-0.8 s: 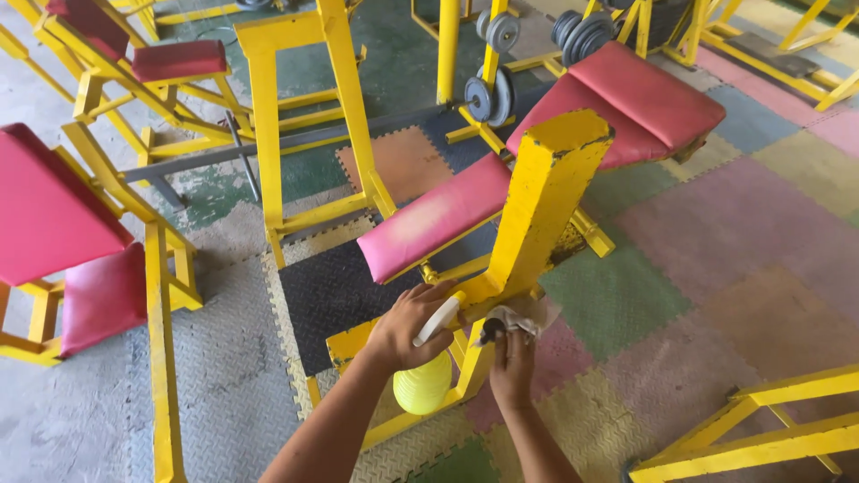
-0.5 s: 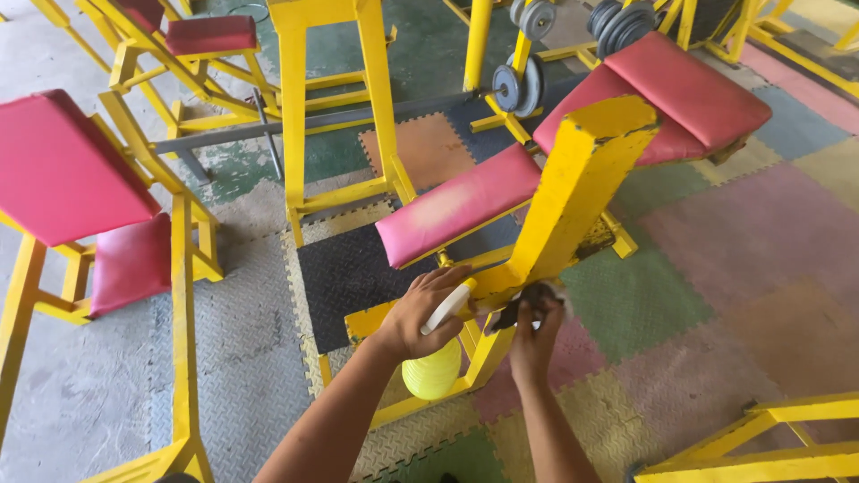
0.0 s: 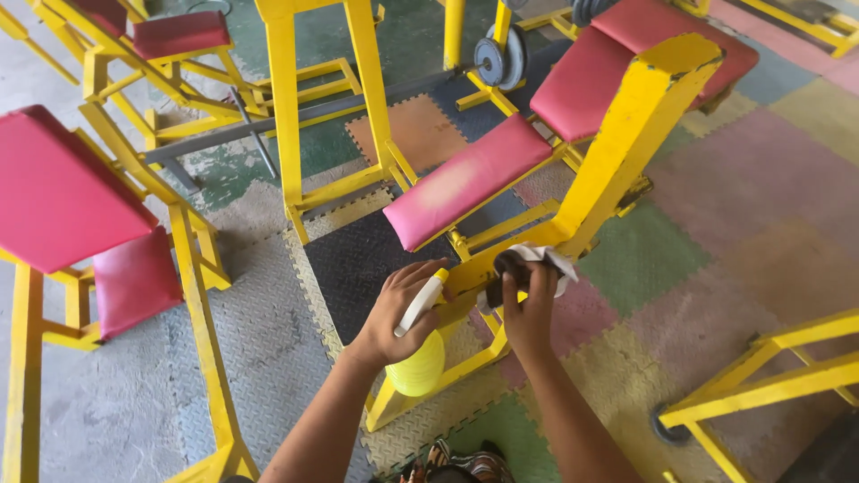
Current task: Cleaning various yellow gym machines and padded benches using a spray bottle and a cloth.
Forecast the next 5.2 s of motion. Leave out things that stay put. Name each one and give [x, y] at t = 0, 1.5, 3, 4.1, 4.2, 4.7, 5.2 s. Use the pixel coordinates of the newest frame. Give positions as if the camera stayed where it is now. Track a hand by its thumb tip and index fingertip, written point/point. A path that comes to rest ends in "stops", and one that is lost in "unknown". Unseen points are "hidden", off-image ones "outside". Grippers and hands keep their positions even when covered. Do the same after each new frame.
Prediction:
yellow spray bottle with white trigger head: [416, 346] [363, 334] [411, 367] [425, 369] [425, 375] [377, 380] [346, 411]
black and white cleaning cloth: [534, 268] [378, 264] [460, 253] [465, 250] [461, 247] [426, 249] [400, 324]
left hand: [432, 324]/[447, 296] [380, 337]/[376, 274] [454, 290]/[473, 273] [456, 272]/[475, 233] [450, 265]/[469, 232] [414, 265]/[423, 230] [398, 313]/[407, 323]
right hand: [507, 275]/[520, 256] [351, 337]/[363, 312] [418, 345]/[441, 312] [431, 344]/[458, 314] [432, 350]/[457, 320] [390, 353]/[416, 330] [354, 371]/[371, 353]

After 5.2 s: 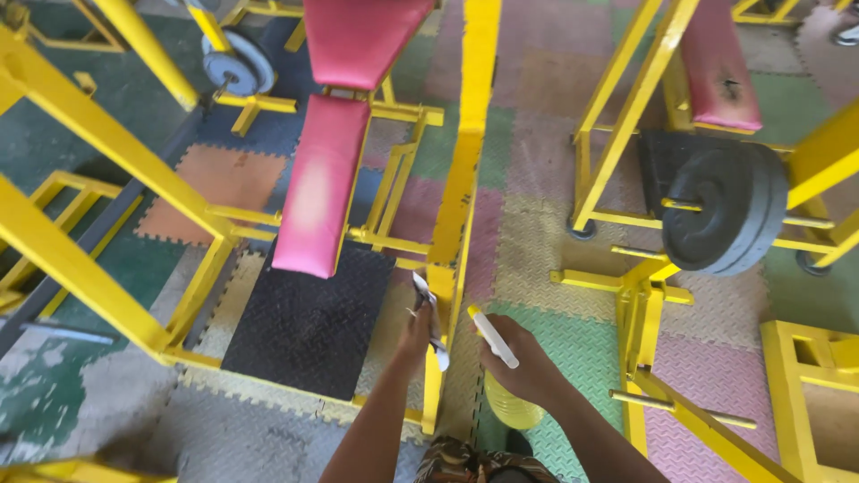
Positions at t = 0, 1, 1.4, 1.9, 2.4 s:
yellow spray bottle with white trigger head: [509, 382] [520, 400] [530, 393] [535, 388] [509, 401]
black and white cleaning cloth: [429, 311] [448, 313] [417, 352] [421, 360] [428, 395]
left hand: [422, 303]/[432, 307] [445, 314]/[440, 303] [407, 347]/[412, 340] [407, 350]/[411, 329] [415, 384]/[422, 367]
right hand: [483, 350]/[478, 326] [496, 383]/[481, 358] [503, 377]/[490, 358] [510, 378]/[495, 355] [481, 397]/[467, 374]

